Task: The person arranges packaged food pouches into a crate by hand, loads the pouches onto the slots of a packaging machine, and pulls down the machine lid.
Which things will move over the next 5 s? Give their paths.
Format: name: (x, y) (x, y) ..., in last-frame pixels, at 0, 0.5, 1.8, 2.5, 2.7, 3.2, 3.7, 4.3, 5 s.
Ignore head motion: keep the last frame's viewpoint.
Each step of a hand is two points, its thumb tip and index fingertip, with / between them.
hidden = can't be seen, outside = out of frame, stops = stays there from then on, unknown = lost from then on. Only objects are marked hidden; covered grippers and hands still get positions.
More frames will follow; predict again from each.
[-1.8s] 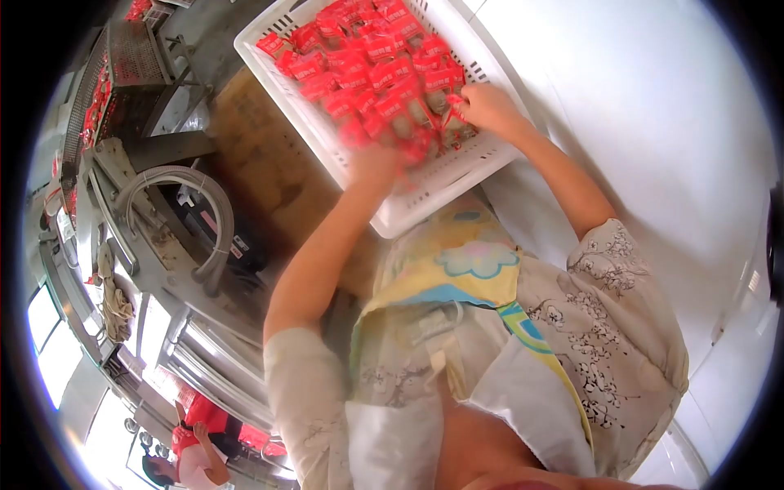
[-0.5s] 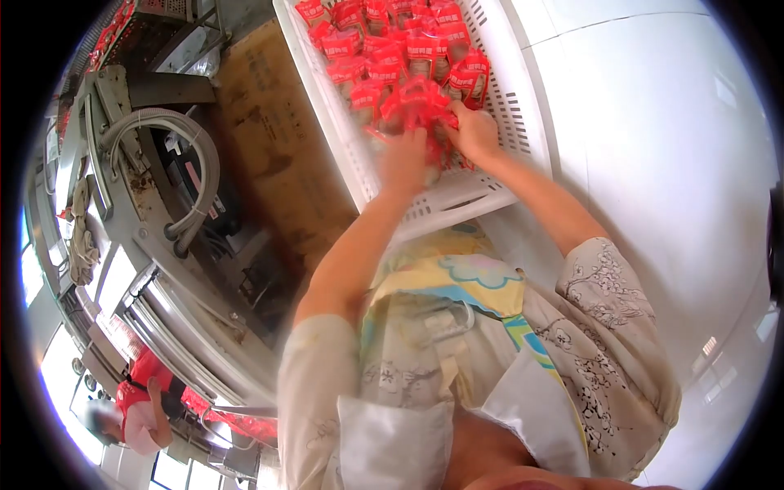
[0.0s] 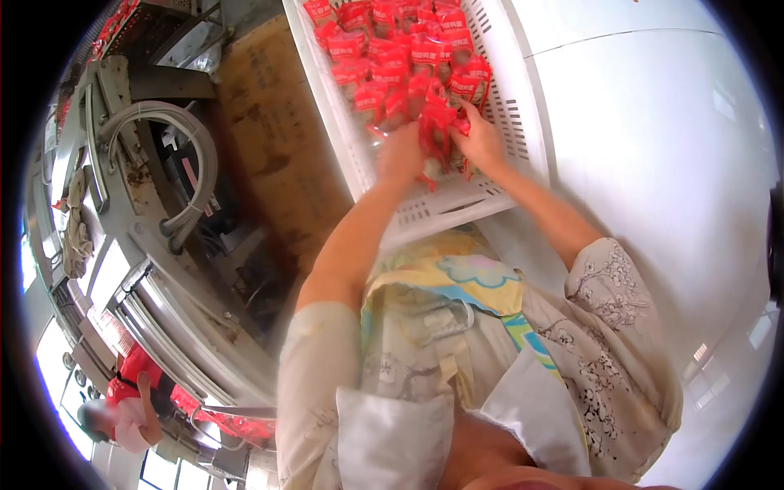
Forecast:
bunch of red food pouches: (398, 116) (429, 153) (216, 288) (181, 385) (180, 381) (171, 388) (189, 387) hidden hidden
bunch of red food pouches: (443, 129) (476, 114) (300, 219) (165, 377) (166, 366) (150, 374) (159, 346) (160, 360) hidden
left hand: (420, 148)/(415, 130) (429, 159)/(427, 149) (203, 292)/(201, 278) (180, 389)/(180, 387) (176, 379)/(175, 379) (175, 395)/(172, 394) (195, 391)/(189, 395) (215, 414)/(211, 416) (226, 412)/(227, 410)
right hand: (448, 130)/(460, 104) (475, 130)/(484, 131) (289, 209)/(294, 186) (162, 379)/(158, 373) (166, 367)/(160, 364) (168, 379)/(143, 372) (139, 351)/(133, 327) (160, 364)/(154, 351) (222, 412)/(222, 405)

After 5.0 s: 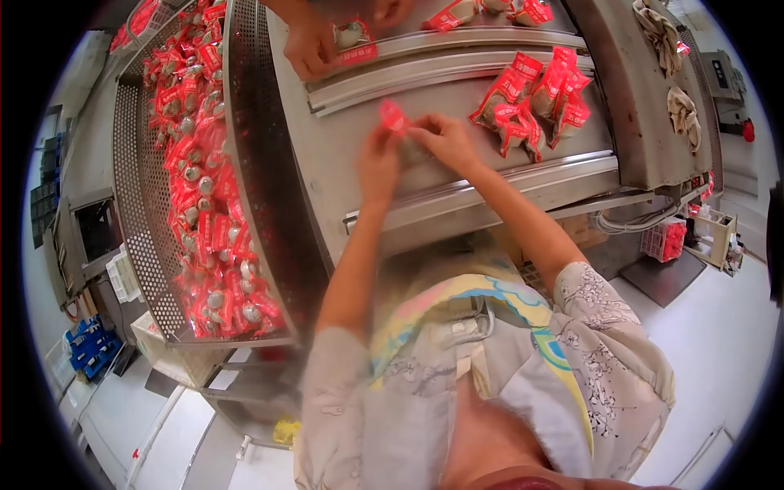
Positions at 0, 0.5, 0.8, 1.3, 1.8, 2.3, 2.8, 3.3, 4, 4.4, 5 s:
red and clear egg pouch: (402, 132) (390, 133) (371, 130) (371, 117) (357, 102) (358, 113) stops
red and clear egg pouch: hidden hidden hidden hidden hidden (470, 102) (425, 125) (430, 112) (411, 90) (418, 96) (418, 96)
red and clear egg pouch: hidden hidden hidden hidden hidden (521, 126) (521, 126) (521, 126) (521, 126) (507, 129) (472, 187)
left hand: (393, 132)/(390, 130) (363, 138)/(362, 143) (345, 138)/(344, 142) (341, 120)/(323, 120) (382, 103)/(369, 96) (459, 98)/(457, 102) (411, 120)/(414, 127) (410, 112)/(416, 113) (431, 117)/(433, 97) (458, 146)/(454, 116) (476, 173)/(470, 178)
right hand: (411, 132)/(413, 130) (404, 114)/(410, 121) (381, 107)/(393, 117) (379, 82)/(386, 81) (405, 119)/(411, 112) (485, 143)/(489, 130) (434, 110)/(435, 114) (444, 87)/(451, 93) (422, 67)/(427, 55) (496, 134)/(504, 122) (482, 192)/(489, 181)

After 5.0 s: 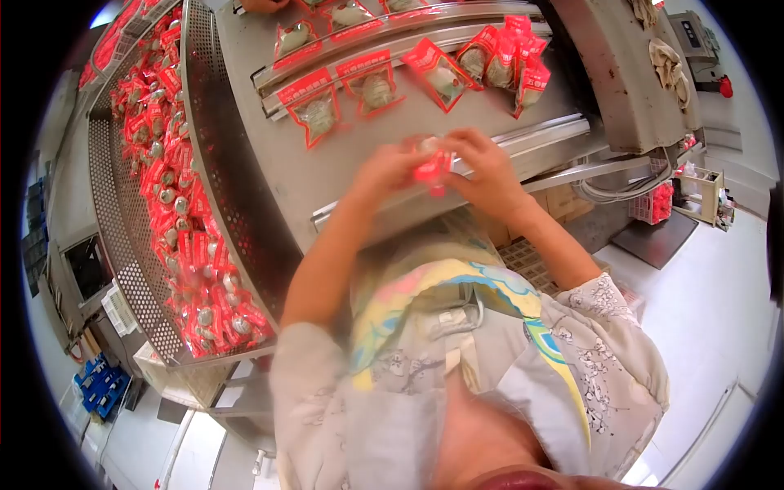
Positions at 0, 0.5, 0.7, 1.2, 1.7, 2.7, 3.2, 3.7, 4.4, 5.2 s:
red and clear egg pouch: (430, 163) (396, 179) (364, 175) (333, 168) (340, 170) (346, 182) stops
red and clear egg pouch: (440, 75) (440, 75) (440, 75) (440, 75) (440, 75) (454, 79) (427, 160) (412, 150) (397, 153) (402, 158)
left hand: (434, 149)/(431, 156) (388, 192)/(390, 189) (351, 198)/(348, 192) (321, 193)/(308, 184) (331, 204)/(320, 204) (365, 219)/(361, 212) (414, 150)/(424, 162) (414, 168)/(405, 159) (380, 167)/(363, 150) (442, 188)/(439, 171)
right hand: (440, 165)/(445, 153) (403, 179)/(415, 191) (384, 181)/(399, 185) (355, 178)/(371, 172) (367, 184)/(381, 174) (450, 65)/(463, 64) (451, 156)/(452, 161) (443, 150)/(451, 156) (427, 156)/(436, 153) (526, 52)/(550, 42)

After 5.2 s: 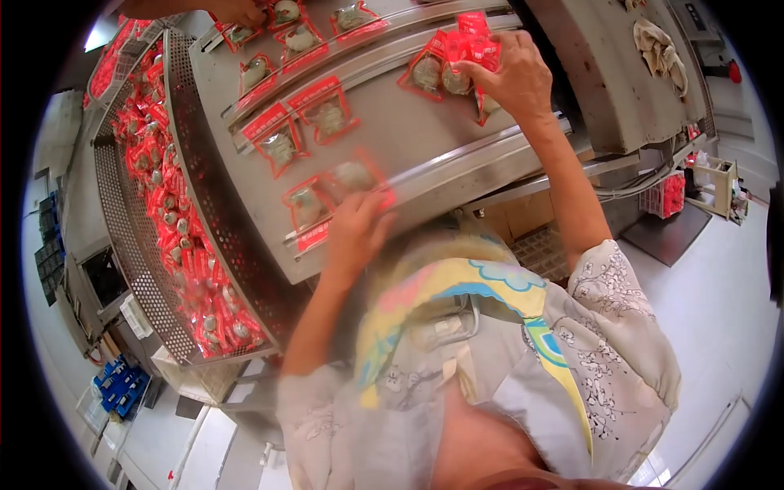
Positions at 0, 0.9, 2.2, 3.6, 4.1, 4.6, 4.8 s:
red and clear egg pouch: (492, 98) (429, 153) (409, 155) stops
red and clear egg pouch: (426, 69) (426, 69) (426, 69) (443, 88) (424, 85) (394, 101) (392, 95)
left hand: (388, 212)/(383, 196) (419, 155)/(423, 161) (388, 170)/(373, 151) (441, 78)/(427, 67) (408, 77)/(410, 81) (364, 107)/(366, 113) (367, 98)/(371, 104)
right hand: (466, 57)/(495, 40) (445, 135)/(451, 159) (436, 152)/(441, 149) (459, 82)/(457, 75) (432, 79)/(431, 83) (405, 83)/(411, 91) (400, 76)/(407, 83)

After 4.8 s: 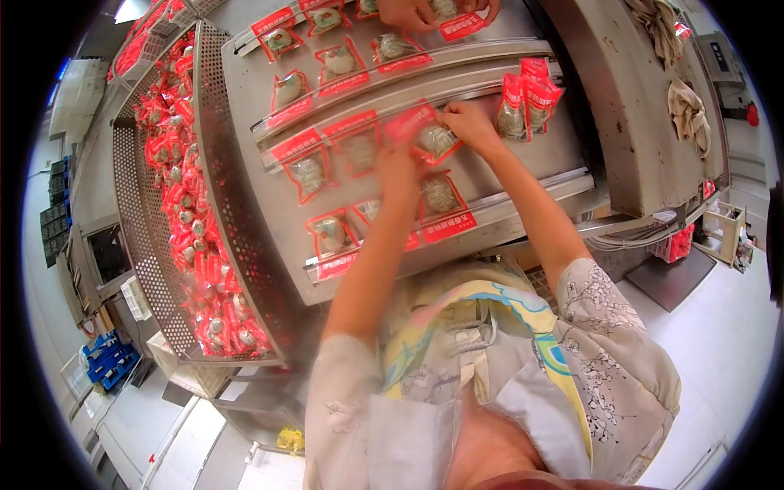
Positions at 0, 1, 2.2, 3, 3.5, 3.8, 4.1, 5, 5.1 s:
red and clear egg pouch: (428, 135) (410, 116) (415, 122) stops
red and clear egg pouch: (511, 109) (511, 109) (476, 126) (471, 112) (475, 107) (470, 105) (462, 100) (467, 106) (467, 106)
red and clear egg pouch: (541, 108) (541, 108) (541, 108) (541, 108) (541, 108) (541, 108) (541, 108) (544, 156) (547, 161)
left hand: (403, 137)/(406, 142) (425, 144)/(430, 121) (462, 119)/(459, 129) (479, 112)/(454, 106) (495, 135)/(494, 107) (486, 130)/(489, 108) (476, 126)/(484, 103) (525, 124)/(539, 150) (531, 150)/(528, 164)
right hand: (437, 115)/(442, 122) (419, 89)/(428, 80) (486, 110)/(486, 113) (484, 91)/(485, 98) (489, 91)/(496, 89) (479, 75)/(486, 73) (468, 70)/(479, 66) (557, 191)/(561, 183) (572, 189)/(574, 181)

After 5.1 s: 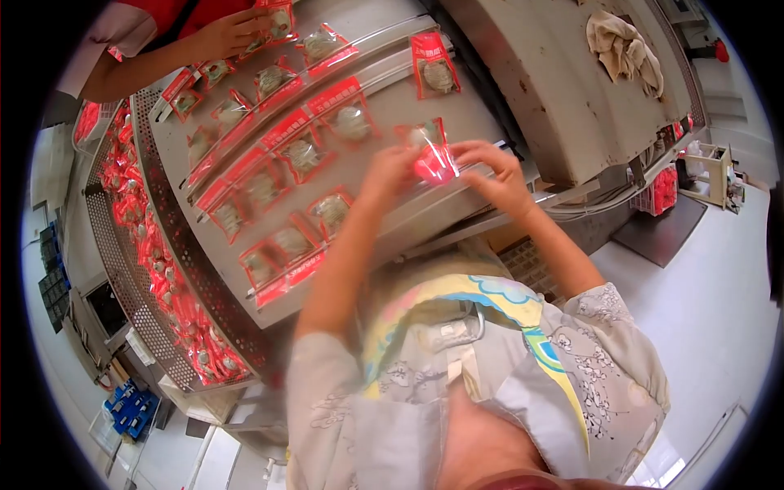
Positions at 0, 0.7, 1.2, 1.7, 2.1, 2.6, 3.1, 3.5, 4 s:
red and clear egg pouch: (430, 151) (394, 165) (391, 179) (389, 183) (400, 181) (393, 182) (393, 182) (393, 182) hidden
red and clear egg pouch: (434, 66) (434, 66) (434, 66) (434, 66) (433, 68) (431, 95) (415, 94) (403, 80) (406, 90)
left hand: (418, 141)/(420, 157) (389, 194)/(378, 182) (377, 203)/(366, 184) (391, 210)/(390, 193) (416, 195)/(414, 176) (413, 85)/(417, 92) (389, 100)/(396, 104) (420, 107)/(420, 86) (449, 180)/(435, 131)
right hand: (461, 175)/(461, 166) (419, 163)/(430, 165) (419, 185)/(425, 175) (432, 56)/(451, 26) (435, 62)/(438, 62) (443, 82)/(441, 90) (421, 73)/(430, 79) (407, 60)/(416, 54) (467, 176)/(474, 166)

